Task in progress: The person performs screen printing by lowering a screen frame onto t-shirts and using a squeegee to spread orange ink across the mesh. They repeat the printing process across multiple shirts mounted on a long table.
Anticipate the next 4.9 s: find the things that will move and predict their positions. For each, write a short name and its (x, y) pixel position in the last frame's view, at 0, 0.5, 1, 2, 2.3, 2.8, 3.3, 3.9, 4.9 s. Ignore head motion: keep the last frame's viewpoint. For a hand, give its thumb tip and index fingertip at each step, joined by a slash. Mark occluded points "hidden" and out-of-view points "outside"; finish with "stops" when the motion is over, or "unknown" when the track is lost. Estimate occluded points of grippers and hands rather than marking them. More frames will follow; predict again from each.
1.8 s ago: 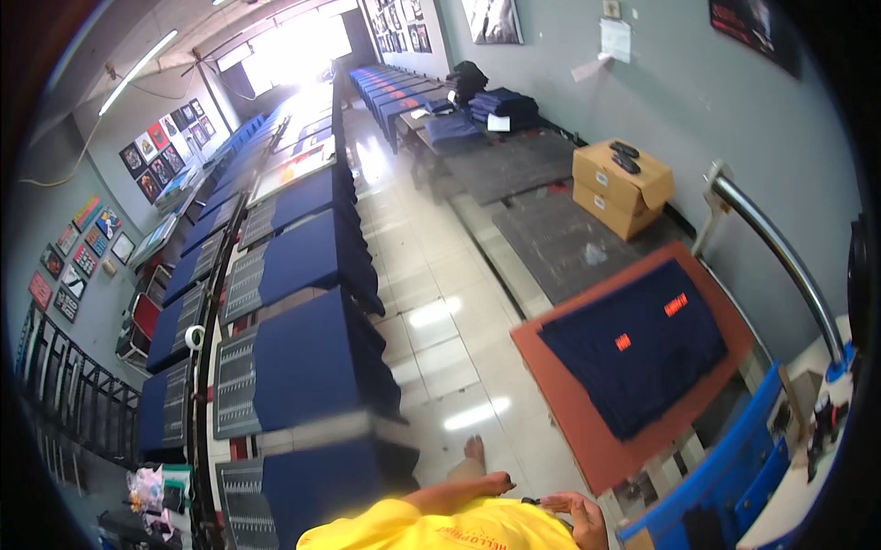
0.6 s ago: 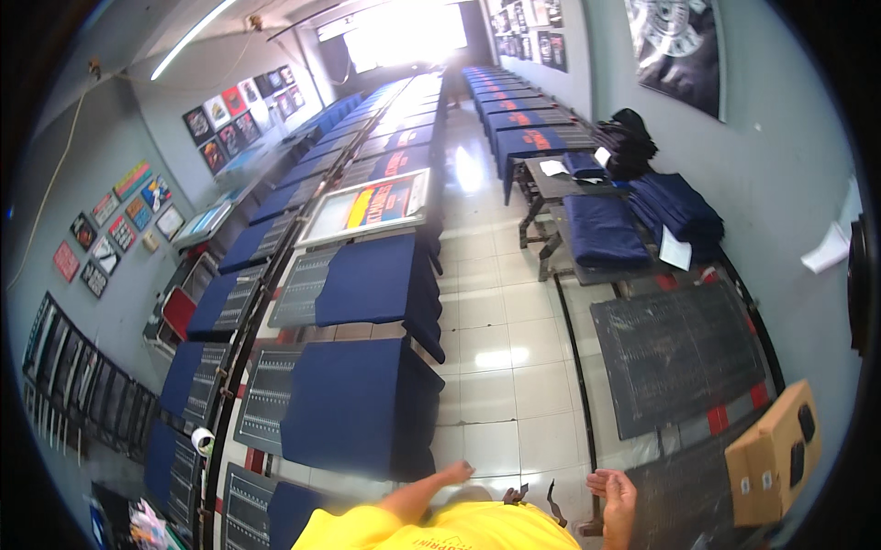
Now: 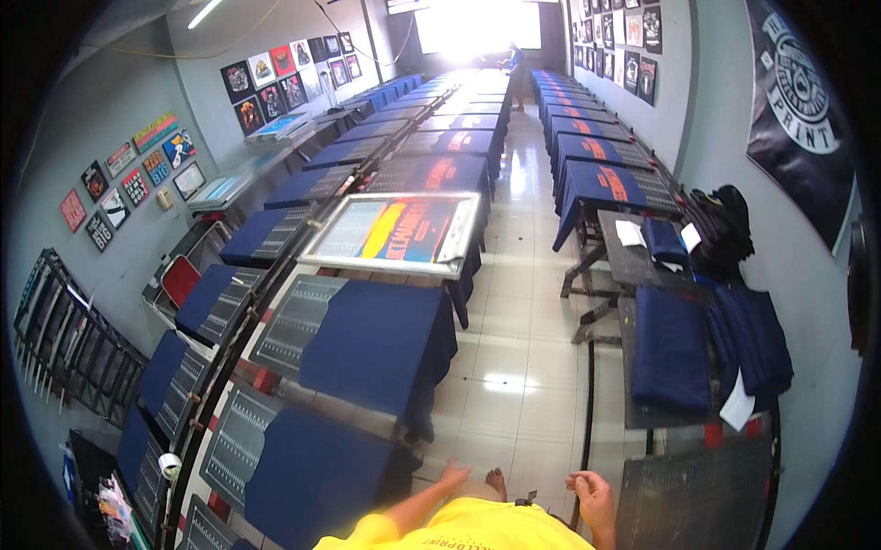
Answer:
aluminum screen printing frame: (392, 232) (392, 232) (392, 232) (398, 241) stops
left hand: (468, 468)/(454, 458) (490, 361)/(491, 356) (432, 274)/(425, 269) (430, 309)/(418, 322) (424, 316)/(430, 323) (423, 314)/(433, 320) (422, 320)/(424, 328) (420, 316)/(426, 322) (471, 302)/(468, 303)
right hand: (578, 481)/(571, 479) (549, 363)/(546, 364) (513, 237)/(511, 238) (466, 204)/(461, 203) (464, 210)/(459, 210) (459, 215)/(457, 217) (457, 215)/(455, 217) (457, 213)/(455, 217) (477, 226)/(465, 223)

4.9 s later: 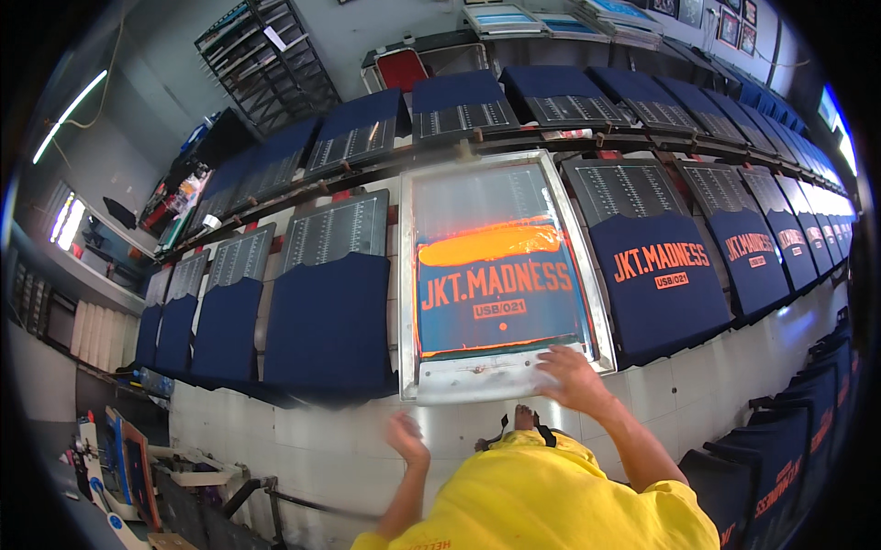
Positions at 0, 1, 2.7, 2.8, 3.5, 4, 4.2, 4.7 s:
metal-handled squeegee: (496, 377) (504, 314) (503, 324) (504, 331) (504, 242) (516, 310) (515, 361) (520, 373)
left hand: (391, 418)/(409, 409) (516, 394)/(528, 402) (517, 396)/(518, 408) (517, 396)/(517, 408) (510, 399)/(512, 415) (507, 399)/(507, 417) (505, 398)/(507, 416) (507, 402)/(513, 411)
right hand: (542, 390)/(540, 368) (528, 323)/(526, 308) (519, 329)/(524, 320) (521, 336)/(526, 326) (525, 248)/(526, 237) (538, 314)/(536, 305) (543, 367)/(540, 357) (536, 396)/(536, 373)

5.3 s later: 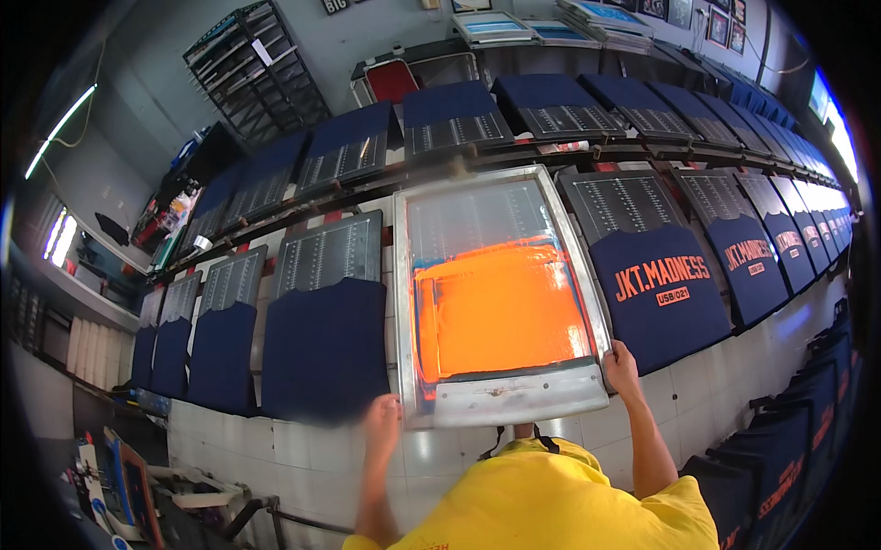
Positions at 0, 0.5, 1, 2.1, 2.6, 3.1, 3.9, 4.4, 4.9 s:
metal-handled squeegee: (520, 397) (520, 397) (520, 397) (515, 365) (522, 377) (501, 289) (506, 387) (494, 330) (487, 282)
left hand: (396, 405)/(400, 402) (400, 403)/(398, 411) (398, 399)/(396, 405) (439, 388)/(443, 372) (442, 395)/(451, 379) (435, 311)/(438, 300) (430, 400)/(433, 391) (422, 343)/(428, 329) (411, 297)/(418, 288)
right hand: (608, 349)/(608, 340) (610, 347)/(605, 345) (608, 346)/(606, 344) (593, 362)/(595, 352) (594, 365)/(590, 356) (571, 282)/(567, 272) (583, 378)/(577, 368) (571, 324)/(565, 316) (558, 279)/(554, 271)

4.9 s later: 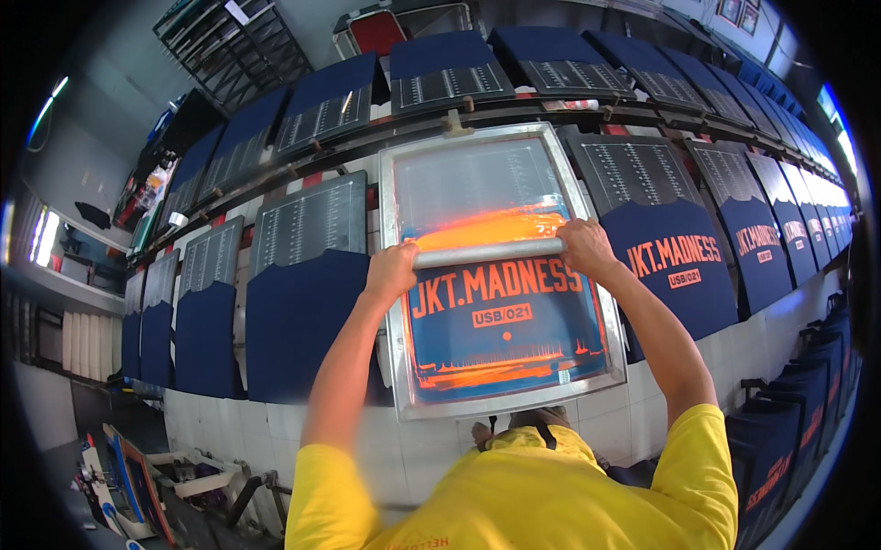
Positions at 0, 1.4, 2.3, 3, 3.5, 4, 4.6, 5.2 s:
metal-handled squeegee: (490, 253) (502, 255) (508, 384) (490, 263) (489, 237) (509, 362) (509, 383) (508, 389)
left hand: (403, 269)/(412, 259) (429, 276)/(429, 267) (425, 390)/(429, 382) (410, 277)/(417, 267) (399, 261)/(407, 253) (421, 378)/(429, 367) (439, 419)/(442, 389) (394, 380)/(391, 374)
right hand: (569, 253)/(565, 244) (580, 242)/(576, 236) (590, 375)/(586, 367) (572, 257)/(570, 251) (582, 228)/(578, 221) (601, 353)/(597, 348) (574, 404)/(586, 373) (620, 329)/(617, 326)

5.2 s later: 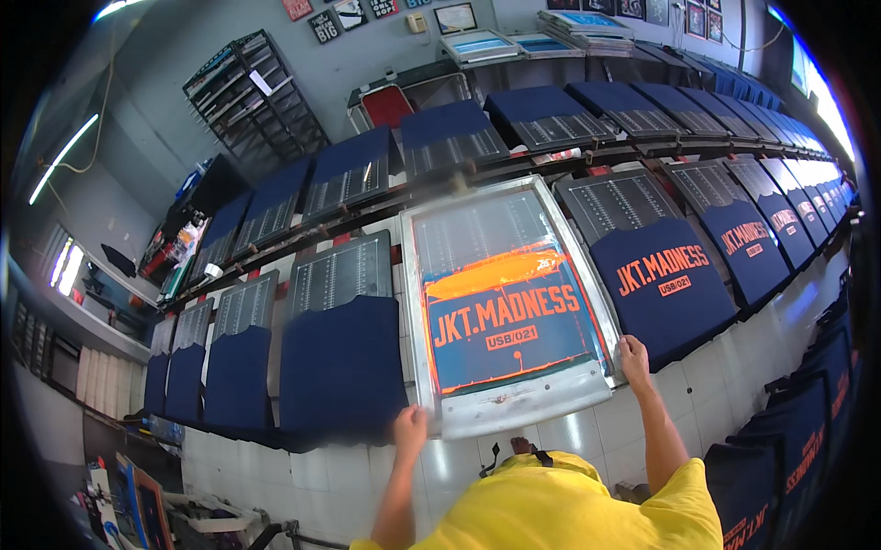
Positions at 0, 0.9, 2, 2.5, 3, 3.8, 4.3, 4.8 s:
aluminum screen printing frame: (501, 298) (502, 301) (500, 297) (414, 322) (355, 341) (360, 334) (355, 335) (354, 339)
metal-handled squeegee: (524, 403) (524, 403) (523, 405) (422, 437) (351, 435) (340, 428) stops
left hand: (420, 407)/(418, 403) (414, 399)/(416, 402) (408, 389)/(412, 405) (329, 413)/(337, 424) (285, 411)/(293, 421) (289, 405)/(295, 408) stops
right hand: (622, 341)/(620, 340) (616, 331)/(615, 333) (623, 330)/(623, 345) (544, 367)/(545, 380) (461, 380)/(462, 393) (459, 374)/(461, 381) (447, 374)/(450, 381) (440, 375)/(440, 385)

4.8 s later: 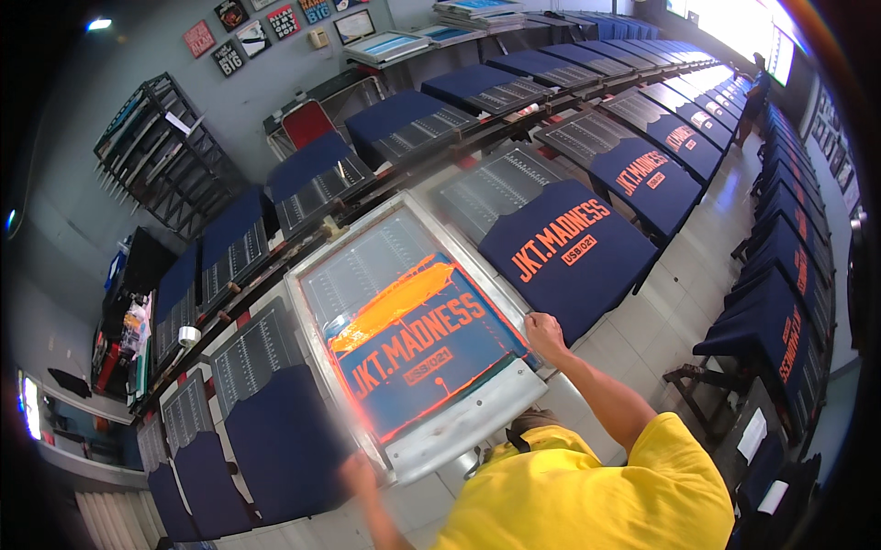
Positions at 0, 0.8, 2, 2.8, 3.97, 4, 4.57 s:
metal-handled squeegee: (465, 422) (465, 422) (455, 406) (459, 409) (389, 306) (389, 306) (411, 346)
left hand: (360, 450)/(364, 455) (353, 455)/(359, 461) (464, 443)/(479, 440) (460, 441)/(480, 440) (484, 437)/(496, 455) stops
right hand: (530, 317)/(531, 329) (521, 323)/(520, 319) (477, 402)/(459, 387) (481, 406)/(469, 399) (412, 298)/(403, 291) (412, 299)/(402, 291) (434, 335)/(426, 329)

